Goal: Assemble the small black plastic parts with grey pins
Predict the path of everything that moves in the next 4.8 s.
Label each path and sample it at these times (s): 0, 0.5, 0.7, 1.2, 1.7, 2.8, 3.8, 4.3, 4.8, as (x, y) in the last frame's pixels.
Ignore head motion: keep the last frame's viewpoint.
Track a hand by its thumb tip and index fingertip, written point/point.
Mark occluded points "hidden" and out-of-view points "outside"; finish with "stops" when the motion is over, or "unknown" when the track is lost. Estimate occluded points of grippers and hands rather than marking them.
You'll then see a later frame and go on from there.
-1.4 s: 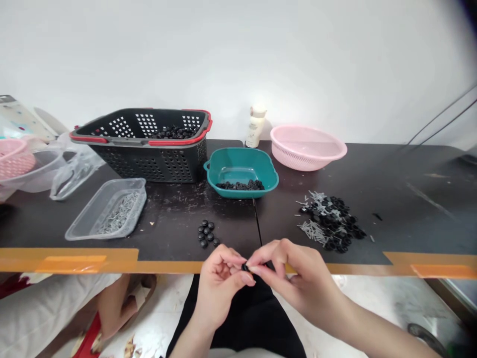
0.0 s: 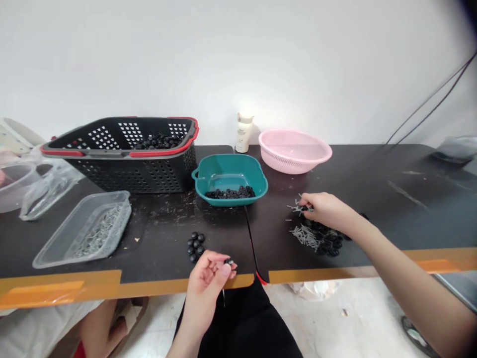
small black plastic insert: (227, 263) (232, 263) (238, 264) hidden hidden hidden hidden hidden hidden
grey pin: (231, 263) (235, 262) (244, 263) hidden hidden hidden hidden hidden hidden
round black plastic cap: hidden (287, 229) (273, 253) (247, 274) (244, 283) (244, 290) (241, 297) (243, 304) (238, 296)
left hand: (231, 262)/(228, 262) (235, 264)/(231, 262) (240, 266)/(237, 265) (245, 276)/(237, 283) (243, 279)/(235, 293) (247, 294)/(239, 298) (239, 298)/(236, 318) (245, 305)/(251, 291) (240, 292)/(245, 286)
right hand: (308, 212)/(302, 210) (283, 236)/(279, 228) (271, 266)/(265, 246) (245, 298)/(240, 263) (243, 306)/(235, 273) (249, 291)/(238, 276) (244, 296)/(228, 287) (245, 292)/(227, 317) (245, 285)/(227, 293)

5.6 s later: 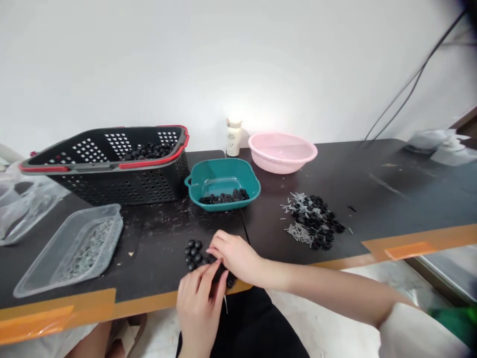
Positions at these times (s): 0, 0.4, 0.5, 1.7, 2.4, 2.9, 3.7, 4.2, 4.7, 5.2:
small black plastic insert: hidden hidden hidden hidden hidden (252, 263) (247, 271) (244, 276) (261, 271) hidden
grey pin: hidden hidden hidden hidden hidden hidden hidden (248, 275) (268, 269) hidden
round black plastic cap: hidden hidden hidden hidden hidden hidden hidden hidden (283, 255) (264, 272)
left hand: (222, 271)/(221, 260) (200, 279)/(201, 263) (205, 278)/(204, 263) (206, 208)/(208, 198) (233, 182)/(230, 179) (260, 269)/(251, 262) (255, 276)/(251, 281) (251, 278)/(244, 271) (271, 276)/(259, 270) (263, 274)/(253, 277)
right hand: (209, 249)/(212, 255) (240, 243)/(237, 241) (246, 280)/(242, 266) (238, 258)/(230, 250) (279, 199)/(278, 195) (276, 232)/(266, 231) (260, 281)/(247, 280) (293, 207)/(294, 210) (287, 266)/(278, 243) (262, 287)/(264, 266)

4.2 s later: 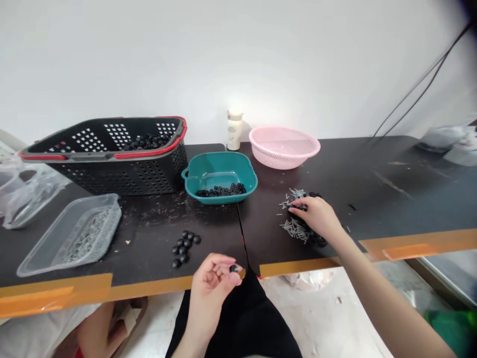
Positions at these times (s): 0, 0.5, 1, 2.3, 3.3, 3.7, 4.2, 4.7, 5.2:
small black plastic insert: (233, 268) (247, 264) hidden hidden hidden hidden hidden hidden hidden
grey pin: (237, 267) (254, 263) hidden hidden hidden hidden hidden hidden hidden
round black plastic cap: hidden (270, 249) (248, 265) (240, 271) (235, 281) (249, 270) (256, 266) (259, 263) (254, 276)
left hand: (240, 271)/(234, 264) (257, 270)/(245, 264) (246, 268)/(238, 270) (235, 272)/(230, 282) (244, 296)/(228, 291) (249, 277)/(251, 275) (252, 271)/(244, 261) (253, 274)/(259, 264) (261, 293)/(254, 246)
right hand: (289, 203)/(291, 206) (272, 261)/(266, 238) (245, 280)/(248, 260) (241, 281)/(246, 263) (238, 289)/(244, 273) (257, 270)/(256, 265) (264, 265)/(263, 255) (264, 265)/(264, 254) (259, 279)/(255, 270)

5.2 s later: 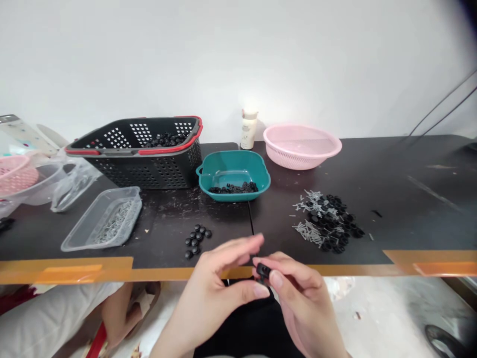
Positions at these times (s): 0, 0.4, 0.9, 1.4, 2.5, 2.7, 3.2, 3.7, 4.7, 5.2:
round black plastic cap: (263, 271) (261, 282) (257, 279) hidden hidden hidden hidden hidden hidden hidden
small black plastic insert: hidden hidden hidden hidden hidden hidden (247, 201) (242, 232) (245, 245) (240, 247)
left hand: (270, 288)/(265, 242) (273, 294)/(274, 261) (269, 286)/(267, 264) (239, 274)/(240, 270) (232, 179)/(231, 175) (238, 179)/(237, 176) (245, 198)/(252, 204) (239, 227)/(240, 239) (247, 248)/(245, 244) (241, 245)/(243, 247)
right hand: (268, 274)/(265, 265) (265, 284)/(261, 279) (263, 278)/(256, 285) (237, 266)/(228, 263) (292, 196)/(289, 198) (295, 201)/(292, 203) (272, 228)/(272, 225) (253, 237)/(245, 235) (312, 213)/(317, 215) (312, 213)/(308, 213)

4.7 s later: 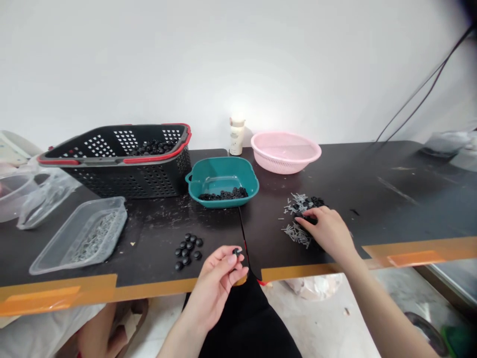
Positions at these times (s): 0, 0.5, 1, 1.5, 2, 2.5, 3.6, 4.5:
small black plastic insert: (237, 252) (232, 254) (247, 265) hidden hidden hidden hidden hidden
grey pin: (239, 250) (235, 251) (255, 261) hidden hidden hidden hidden hidden
round black plastic cap: hidden (295, 214) (264, 251) (248, 258) (246, 263) (237, 261) (237, 280) (244, 281)
left hand: (239, 255)/(237, 250) (233, 252)/(235, 254) (248, 267)/(250, 278) (245, 266)/(244, 281) (242, 265)/(238, 286) (233, 271)/(229, 295) (238, 283)/(232, 288) (251, 293)/(242, 257)
right hand: (299, 216)/(304, 217) (299, 216)/(295, 216) (268, 253)/(265, 241) (252, 260)/(261, 251) (250, 261)/(264, 260) (241, 256)/(254, 259) (241, 277)/(243, 273) (251, 283)/(247, 276)

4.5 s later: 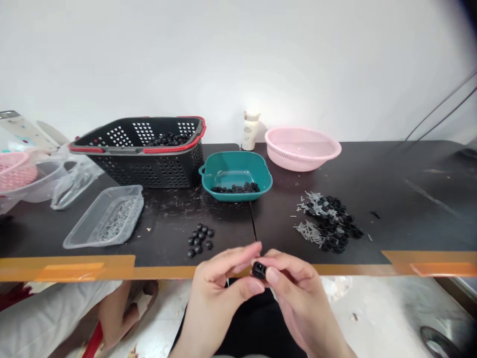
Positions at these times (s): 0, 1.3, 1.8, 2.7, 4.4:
left hand: (266, 281)/(257, 248) (268, 273)/(262, 254) (269, 281)/(258, 290) (250, 284)/(253, 299) unknown
right hand: (265, 272)/(261, 265) (262, 263)/(256, 264) (267, 272)/(257, 260) (241, 296)/(231, 278) (123, 249)/(109, 230)

